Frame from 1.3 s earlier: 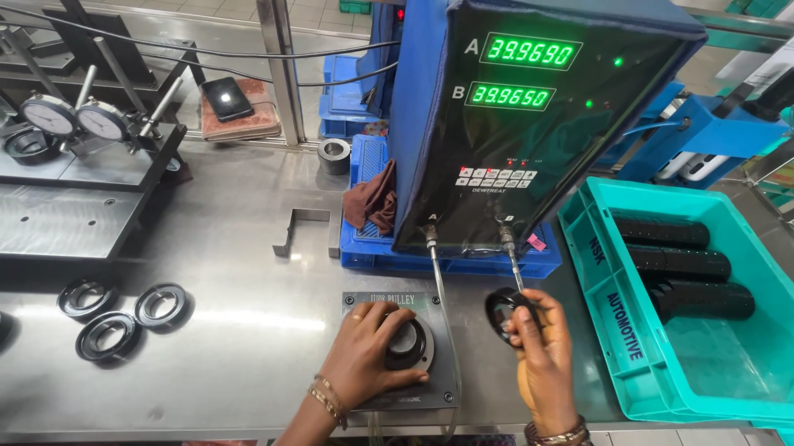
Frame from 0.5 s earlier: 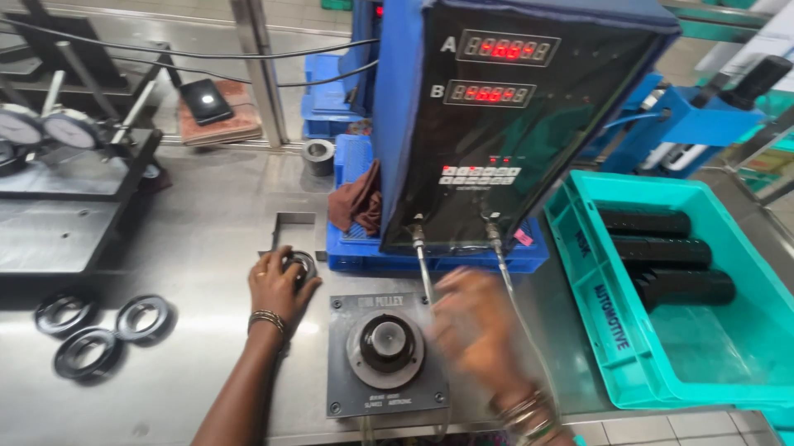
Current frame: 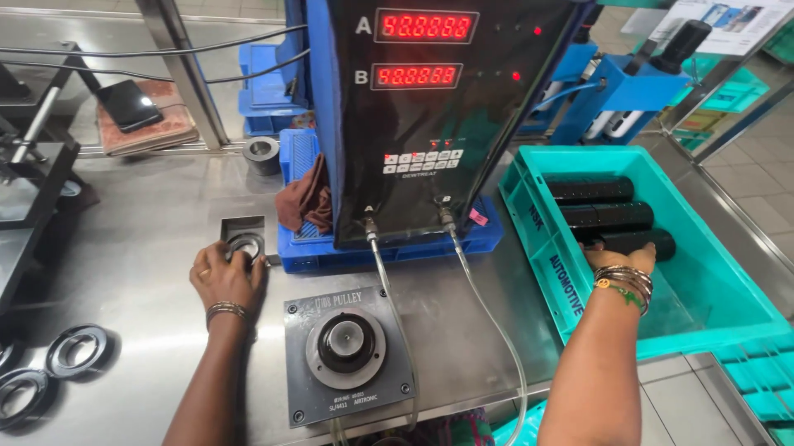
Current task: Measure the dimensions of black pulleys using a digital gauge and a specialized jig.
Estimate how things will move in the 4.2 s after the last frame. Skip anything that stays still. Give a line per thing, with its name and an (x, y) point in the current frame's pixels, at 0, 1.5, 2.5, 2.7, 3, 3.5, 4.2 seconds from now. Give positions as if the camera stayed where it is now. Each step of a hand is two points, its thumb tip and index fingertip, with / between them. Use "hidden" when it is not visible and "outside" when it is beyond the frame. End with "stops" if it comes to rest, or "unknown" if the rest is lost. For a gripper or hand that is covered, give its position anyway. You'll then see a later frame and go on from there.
black pulley: (246, 248) (234, 283) (42, 410) stops
black pulley: (346, 341) (346, 341) (253, 297) (241, 302) (246, 272) (237, 288) (145, 339)
black pulley: hidden hidden (350, 323) (334, 338) (333, 351) (343, 345) (347, 348)
black pulley: hidden hidden (358, 308) (340, 327) (346, 334) (408, 336) (426, 337)
black pulley: hidden hidden (366, 299) (345, 322) (354, 324) (426, 326) (446, 328)
left hand: (262, 260)/(248, 259) (256, 295)/(230, 294) (286, 307)/(243, 305) (269, 308)/(233, 314) (265, 291)/(253, 279) (261, 298)/(233, 287) (368, 377)/(348, 314)
right hand: (657, 248)/(625, 244) (636, 243)/(647, 248) (342, 357)/(339, 325) (337, 377)/(303, 368) (341, 381)/(333, 349) (408, 341)/(414, 312) (431, 338)/(438, 305)

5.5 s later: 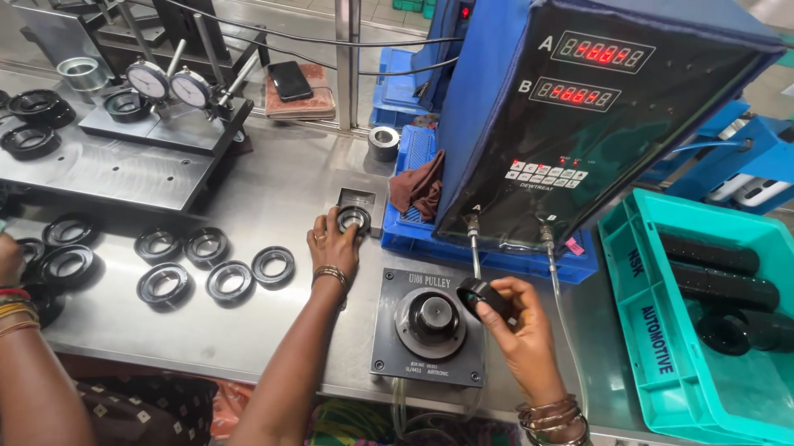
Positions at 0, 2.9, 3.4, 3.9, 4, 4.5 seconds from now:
black pulley: (354, 222) (258, 287) stops
black pulley: (484, 300) (432, 322) (445, 295) (341, 254) (346, 245) (346, 246)
black pulley: hidden (779, 323) (535, 302) (428, 307) (435, 314) (429, 316)
black pulley: hidden outside (556, 302) (436, 301) (442, 306) (479, 312)
black pulley: hidden outside (570, 304) (441, 299) (448, 305) (500, 312)
left hand: (360, 243)/(357, 231) (356, 292)/(342, 259) (467, 320)/(442, 282) (362, 268)/(345, 259) (363, 261)/(351, 249) (363, 251)/(346, 246)
right hand: (479, 308)/(490, 287) outside (545, 311)/(566, 288) (430, 342)/(404, 328) (427, 345)/(407, 327) (478, 319)/(487, 300)

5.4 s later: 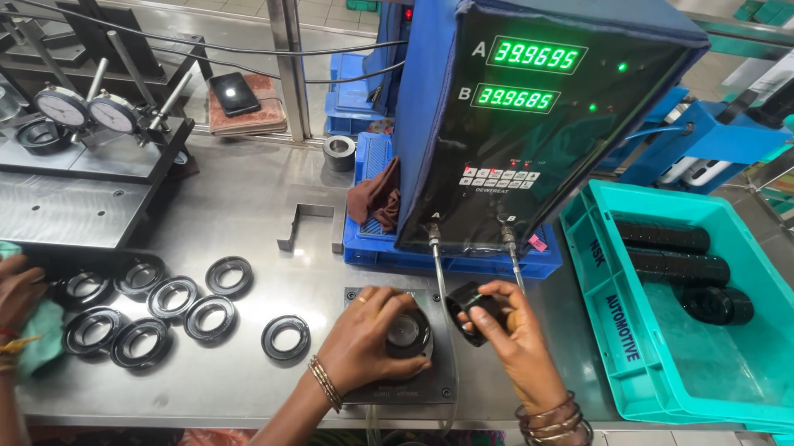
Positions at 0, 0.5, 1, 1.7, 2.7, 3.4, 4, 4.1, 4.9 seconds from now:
black pulley: (404, 332) (309, 267) (314, 241) (248, 278) stops
black pulley: (468, 313) (401, 328) (398, 336) (399, 334) (317, 248) (292, 297) (266, 285) stops
black pulley: (489, 307) (412, 322) (459, 314) (492, 305) (396, 334) (396, 334) (400, 327) (404, 324) (342, 267)
black pulley: hidden hidden hidden hidden hidden (704, 300) (730, 310) (744, 300) (432, 298)
black pulley: hidden hidden hidden hidden hidden (723, 303) (743, 313) (759, 304) (446, 302)
black pulley: hidden hidden hidden hidden hidden (741, 307) (758, 318) (773, 308) (460, 305)
left hand: (426, 363)/(411, 306) (333, 279)/(311, 266) (324, 262)/(313, 253) (397, 354)/(369, 315) (333, 270)/(317, 256) (305, 316)/(273, 312) (412, 347)/(388, 297) (427, 360)/(411, 299) (372, 289)/(339, 269)
right hand: (476, 311)/(480, 292) (394, 363)/(377, 345) (455, 313)/(468, 301) (500, 294)/(511, 296) (575, 258)/(595, 250) (680, 295)/(708, 304) (789, 325)/(762, 331) outside/(783, 316) (427, 324)/(440, 294)

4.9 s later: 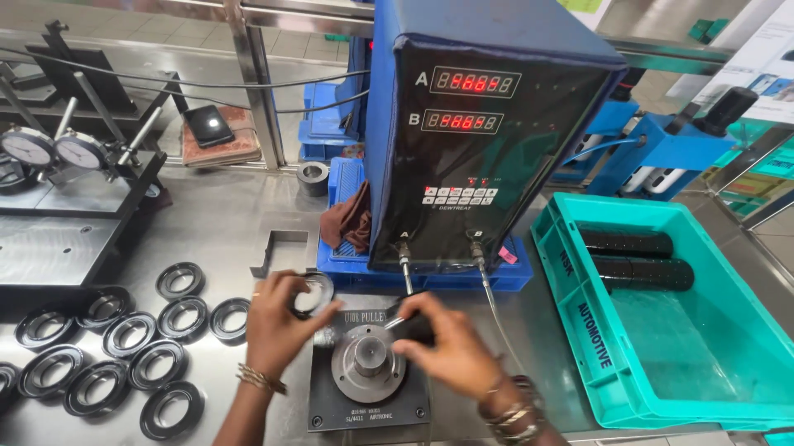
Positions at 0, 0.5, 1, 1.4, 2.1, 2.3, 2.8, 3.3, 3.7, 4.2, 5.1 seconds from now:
black pulley: (310, 295) (288, 292) (286, 269) (228, 296) (216, 288) (216, 288) (216, 288) (216, 288) (216, 288) hidden hidden
black pulley: (402, 320) (366, 343) (370, 351) (370, 351) (368, 329) (303, 279) (289, 274) (273, 300) (227, 307) hidden hidden
black pulley: (416, 322) (372, 335) (412, 327) (453, 321) (431, 320) (377, 336) (368, 357) (373, 354) (373, 354) (367, 323) (292, 258)
black pulley: (429, 325) (381, 331) (441, 324) (478, 315) (452, 327) (392, 325) (393, 346) (444, 339) (457, 334) (433, 333) (377, 358)
left hand: (343, 314)/(310, 296) (311, 308)/(294, 297) (295, 291)/(287, 280) (250, 311)/(224, 310) (394, 354)/(362, 325) (334, 295)/(300, 296) (307, 291)/(297, 281) (294, 314)/(268, 306) (320, 325)/(293, 304) (393, 352)/(364, 318) (305, 279)/(299, 270)
right hand: (397, 346)/(409, 315) (369, 382)/(337, 367) (405, 343)/(412, 312) (451, 323)/(459, 299) (424, 335)/(429, 315) (371, 362)/(368, 342) (377, 361)/(385, 330) (423, 341)/(433, 318) (440, 328)/(454, 321) (403, 337)/(426, 324) (610, 284)/(611, 272)

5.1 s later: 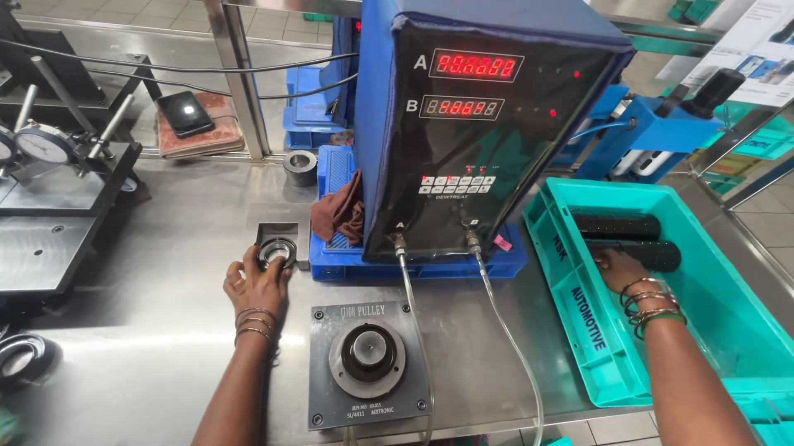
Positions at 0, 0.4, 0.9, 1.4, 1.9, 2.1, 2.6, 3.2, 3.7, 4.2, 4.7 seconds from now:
black pulley: (277, 254) (228, 320) (100, 366) stops
black pulley: (368, 351) (368, 351) (372, 347) (275, 293) (277, 253) (280, 265) (179, 309) (136, 320) stops
black pulley: (602, 261) (612, 273) (547, 289) (362, 355) (370, 353) (370, 353) (370, 353) (371, 345) (273, 284) (278, 250) (214, 310)
black pulley: hidden hidden hidden hidden hidden hidden (606, 266) (614, 254) (408, 315) (361, 343) (371, 354)
black pulley: hidden hidden hidden hidden hidden hidden hidden (629, 258) (423, 315) (366, 335) (420, 312)
black pulley: hidden hidden hidden hidden hidden hidden hidden (644, 263) (437, 316) (374, 329) (439, 306)
left hand: (291, 274)/(285, 264) (256, 343)/(238, 339) (397, 377)/(371, 320) (299, 299)/(270, 303) (289, 272)/(281, 261) (300, 276)/(281, 272) (249, 317)/(222, 307) (399, 366)/(368, 325) (301, 294)/(281, 287) (294, 270)/(280, 266) (338, 343)/(301, 297)
right hand: (595, 265)/(596, 253) (603, 275)/(607, 270) (566, 283)/(549, 278) (340, 391)/(347, 343) (606, 243)/(600, 226) (580, 267)/(575, 235) (589, 272)/(600, 259) (640, 250)/(648, 243) (407, 340)/(419, 299) (352, 386)/(336, 369) (416, 320)/(429, 292)

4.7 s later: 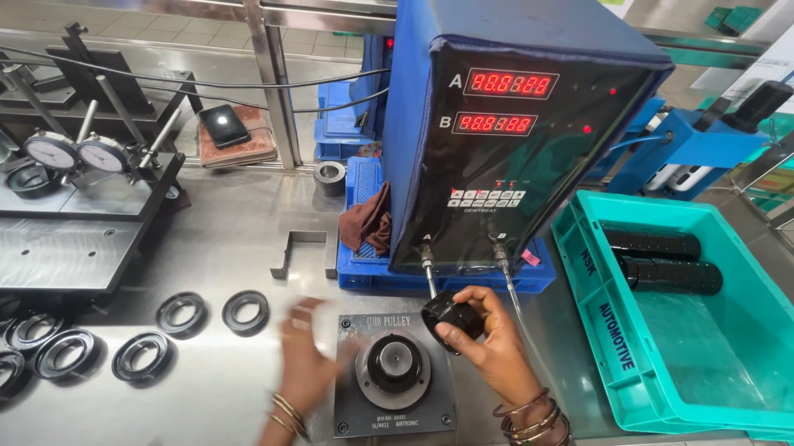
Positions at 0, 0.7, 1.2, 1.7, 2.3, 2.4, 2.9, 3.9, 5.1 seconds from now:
black pulley: (395, 362) (399, 356) (330, 313) (399, 341) (393, 360) (395, 358) (398, 359) (306, 287) (199, 318)
black pulley: (444, 322) (461, 325) (389, 357) (428, 334) (466, 313) (463, 309) (452, 315) (393, 356) (400, 361)
black pulley: (464, 317) (483, 319) (400, 348) (443, 334) (494, 325) (493, 323) (485, 318) (431, 356) (489, 329)
left hand: (362, 349)/(328, 302) (421, 388)/(404, 326) (358, 327)/(322, 304) (420, 348)/(409, 314) (388, 397)/(382, 325) (392, 403)/(385, 328) (420, 398)/(407, 331) (329, 304)/(314, 294) (410, 382)/(383, 328)
right hand: (440, 330)/(454, 302) (460, 325)/(470, 302) (390, 393)/(370, 378) (420, 351)/(417, 325) (476, 321)/(477, 310) (474, 321)/(474, 309) (462, 327)/(468, 312) (412, 392)/(395, 365) (509, 314)/(508, 305)

